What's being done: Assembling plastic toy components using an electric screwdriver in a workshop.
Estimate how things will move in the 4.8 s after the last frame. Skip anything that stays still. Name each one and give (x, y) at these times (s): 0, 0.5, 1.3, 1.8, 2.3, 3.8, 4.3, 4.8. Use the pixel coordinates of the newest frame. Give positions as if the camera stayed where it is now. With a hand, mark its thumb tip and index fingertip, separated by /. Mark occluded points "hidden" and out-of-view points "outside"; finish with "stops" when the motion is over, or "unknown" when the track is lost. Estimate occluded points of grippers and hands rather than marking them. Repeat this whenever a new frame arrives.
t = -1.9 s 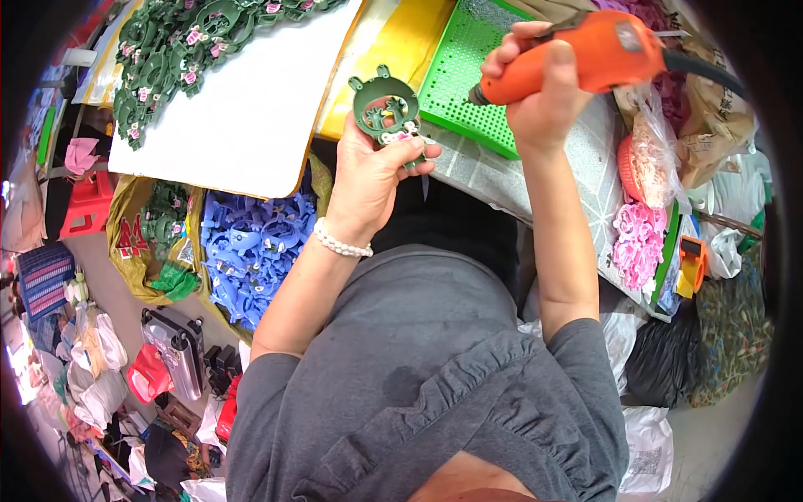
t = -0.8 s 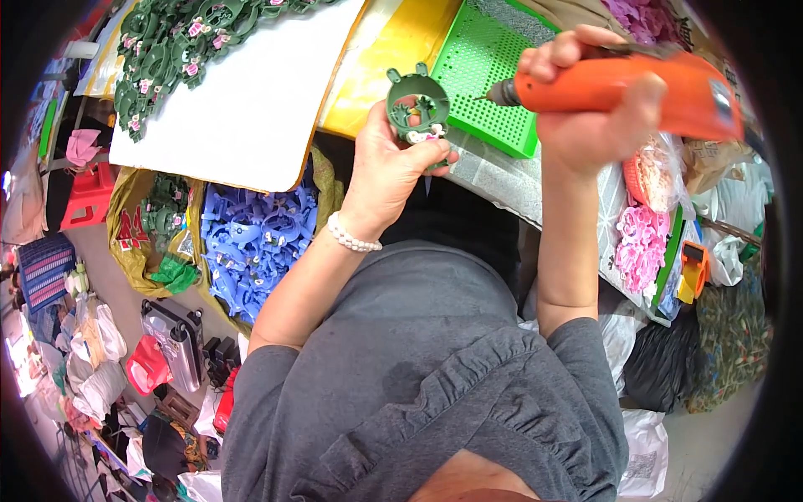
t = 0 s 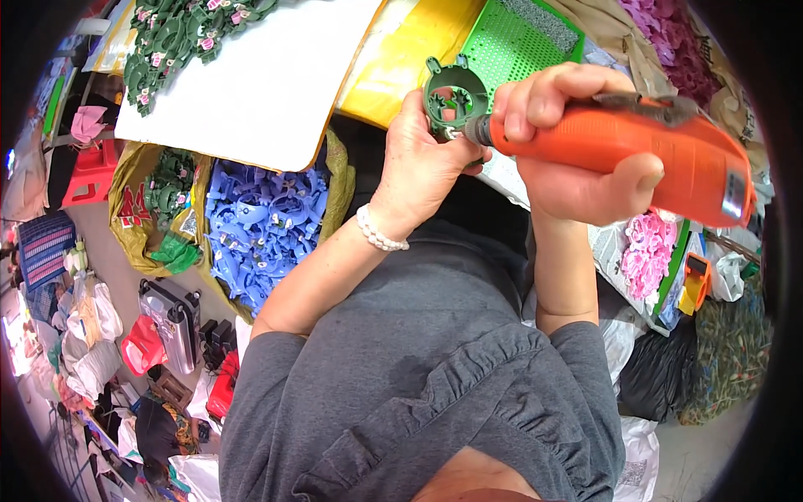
orange electric screwdriver: (615, 146) (649, 162) (628, 143) (618, 131) (612, 120) (572, 49) (591, 58) (621, 138)
green bear-shaped toy shell: (455, 104) (452, 87) hidden hidden hidden hidden hidden hidden
green bear-shaped toy shell: hidden hidden hidden hidden (152, 69) (405, 133) (412, 128) (418, 113)
left hand: (486, 138)/(464, 96) (473, 131)/(447, 81) (136, 159)/(112, 190) (178, 46)/(159, 54) (156, 50)/(149, 55) (424, 155)/(421, 121) (425, 159)/(419, 121) (443, 140)/(425, 99)
right hand: (672, 203)/(577, 80) (709, 239)/(652, 91) (664, 165)/(602, 86) (648, 140)/(589, 76) (634, 123)/(582, 70) (553, 29)/(533, 25) (579, 37)/(551, 23) (690, 191)/(588, 58)

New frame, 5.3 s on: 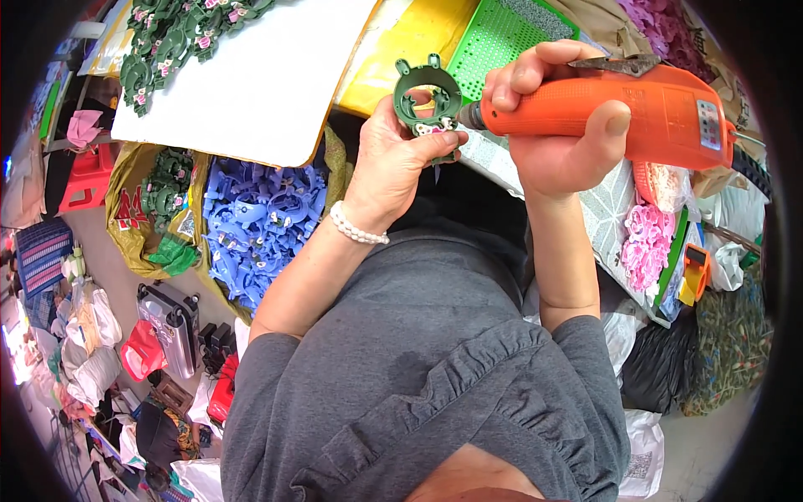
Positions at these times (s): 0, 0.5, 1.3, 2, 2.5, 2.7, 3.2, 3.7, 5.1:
orange electric screwdriver: (602, 110) (636, 104) (586, 50) (643, 108) (606, 134) (606, 135) (622, 149) (612, 119) (606, 115)
green bear-shaped toy shell: (428, 107) (424, 102) (433, 106) (445, 106) (447, 106) (448, 106) (433, 89) (126, 170) hidden
left hand: (456, 134)/(436, 97) (455, 127)/(432, 87) (461, 134)/(440, 93) (468, 134)/(454, 95) (476, 135)/(454, 101) (478, 134)/(456, 105) (460, 123)/(434, 85) (149, 157)/(127, 158) (138, 108)/(136, 108)
right hand: (648, 145)/(554, 51) (683, 141)/(602, 42) (568, 28)/(548, 21) (687, 134)/(611, 42) (659, 178)/(568, 62) (653, 176)/(557, 68) (694, 209)/(628, 79) (646, 133)/(582, 65) (622, 115)/(578, 67)

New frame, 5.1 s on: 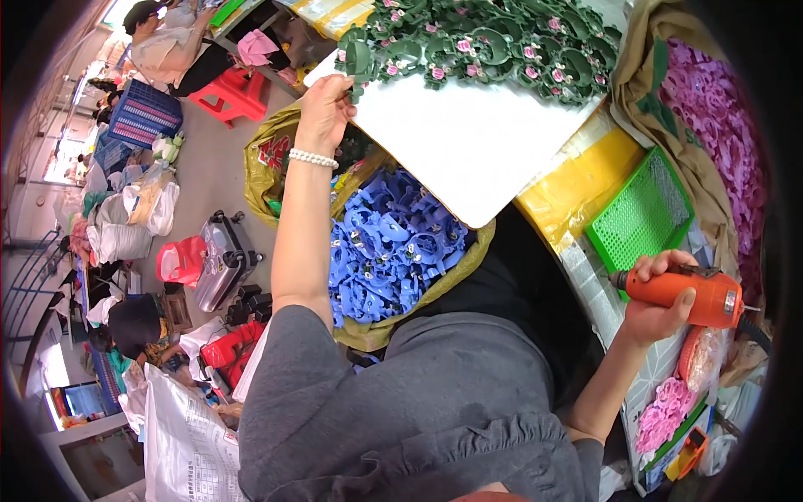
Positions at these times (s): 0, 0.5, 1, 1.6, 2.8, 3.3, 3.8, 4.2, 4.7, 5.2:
orange electric screwdriver: (681, 294) (699, 256) (681, 236) (680, 240) (699, 291) (689, 288) (684, 285) (679, 290) (682, 236) (680, 239)
green bear-shaped toy shell: (356, 65) (493, 138) (562, 225) (559, 224) (574, 232) (578, 235) (579, 237) (576, 240) (563, 210) (562, 207)
left hand: (352, 78)/(349, 77) (468, 155)/(501, 142) (559, 243)/(568, 223) (563, 250)/(573, 222) (575, 262)/(580, 236) (579, 263)/(583, 240) (580, 266)/(584, 239) (575, 269)/(580, 243) (568, 240)/(571, 209) (567, 237)/(568, 206)
right hand: (691, 297)/(679, 252) (697, 245)/(685, 218) (672, 219)/(663, 204) (671, 219)/(662, 206) (715, 315)/(694, 237) (702, 311)/(678, 236) (687, 293)/(663, 234) (680, 299)/(657, 240) (670, 222)/(659, 199) (669, 229)/(653, 201)

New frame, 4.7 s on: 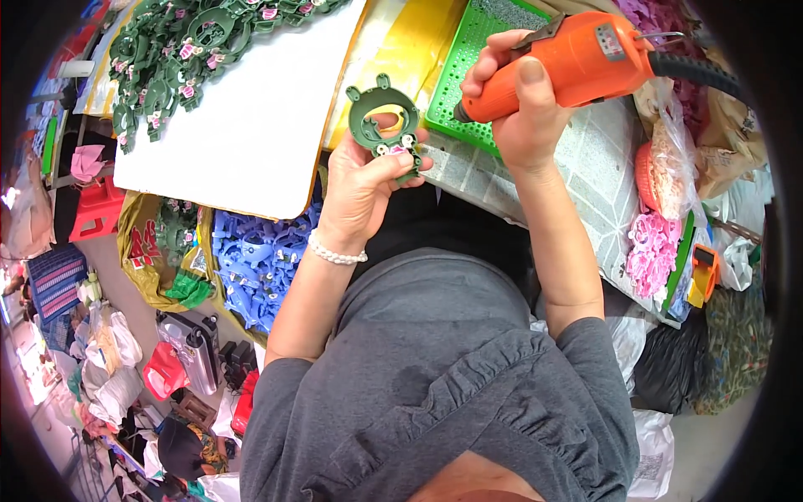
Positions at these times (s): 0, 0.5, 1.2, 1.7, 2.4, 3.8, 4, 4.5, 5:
orange electric screwdriver: (560, 70) (559, 74) (559, 78) (598, 97) (557, 75) (582, 88) (614, 132) (585, 185) (576, 178)
green bear-shaped toy shell: (385, 127) (385, 123) (388, 125) (391, 135) (389, 141) (389, 140) (391, 143) (414, 146) (418, 147)
left hand: (410, 157)/(398, 117) (409, 153)/(395, 116) (413, 155)/(400, 121) (415, 164)/(400, 129) (412, 167)/(398, 132) (408, 166)/(395, 133) (416, 171)/(398, 135) (437, 176)/(421, 142) (439, 180)/(424, 147)
right hand: (527, 62)/(500, 40) (531, 71)/(495, 47) (536, 75)/(497, 50) (605, 96)/(532, 40) (530, 63)/(507, 42) (584, 82)/(529, 45) (673, 166)/(578, 57) (670, 239)/(546, 97) (651, 226)/(528, 100)

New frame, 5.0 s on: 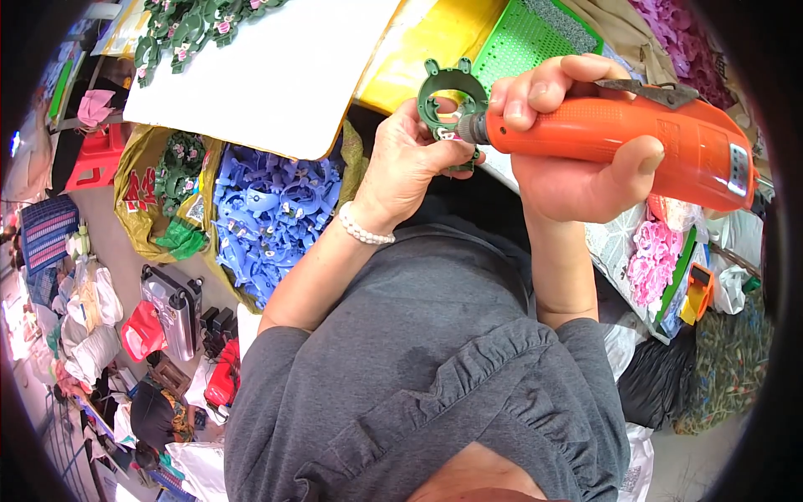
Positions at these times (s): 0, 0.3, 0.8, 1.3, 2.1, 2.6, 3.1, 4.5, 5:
orange electric screwdriver: (619, 138) (610, 137) (617, 183) (659, 159) (633, 131) (632, 131) (634, 131) (616, 99) (621, 103)
green bear-shaped toy shell: (453, 110) (453, 113) (460, 108) (359, 83) hidden hidden hidden hidden hidden
green bear-shaped toy shell: hidden hidden hidden hidden hidden hidden outside (448, 128) (452, 117)
left hand: (471, 144)/(458, 113) (475, 146)/(462, 117) (486, 134)/(463, 114) (382, 121)/(348, 69) (163, 105)/(136, 111) outside outside (436, 127)/(461, 122) (453, 137)/(459, 109)
right hand: (678, 193)/(584, 64) (665, 177)/(576, 62) (633, 214)/(554, 85) (709, 209)/(655, 92) (655, 136)/(608, 80) (645, 134)/(605, 84) (645, 131)/(607, 82) (621, 100)/(567, 59) (634, 114)/(578, 61)

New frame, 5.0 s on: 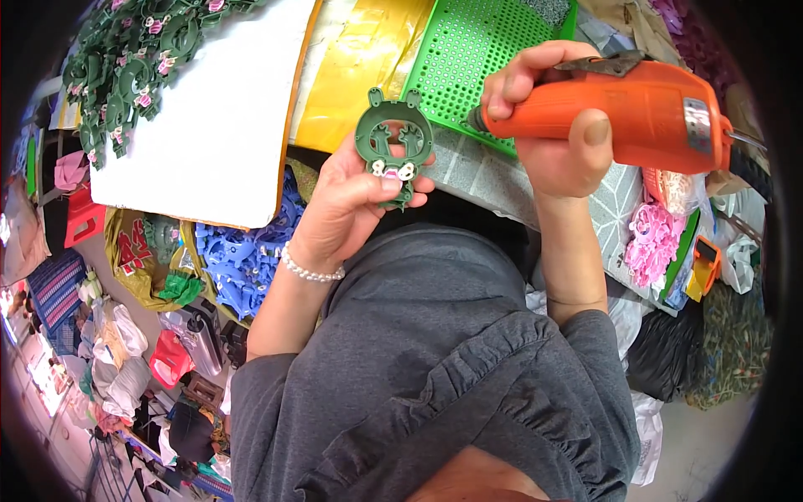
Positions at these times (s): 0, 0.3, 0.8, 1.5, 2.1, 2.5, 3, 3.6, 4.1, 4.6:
orange electric screwdriver: (602, 115) (643, 154) (610, 241) (587, 272) (583, 242) (581, 246) (586, 256) (597, 222) (613, 109) (592, 118)
green bear-shaped toy shell: (394, 144) (401, 151) (416, 147) (418, 151) (420, 147) (424, 147) (428, 147) (421, 153) (387, 161) (402, 149)
left hand: (397, 173)/(404, 128) (415, 188)/(401, 131) (428, 183)/(410, 128) (437, 185)/(418, 137) (439, 181)/(416, 136) (444, 179)/(413, 129) (447, 181)/(416, 127) (421, 169)/(428, 140) (403, 184)/(406, 135) (413, 175)/(409, 136)
right hand: (619, 136)/(539, 54) (707, 236)/(624, 63) (661, 327)/(584, 144) (605, 335)/(539, 184) (606, 286)/(525, 129) (603, 293)/(531, 128) (614, 327)/(564, 169) (667, 348)/(614, 144) (649, 140)/(564, 38) (617, 146)/(537, 50)

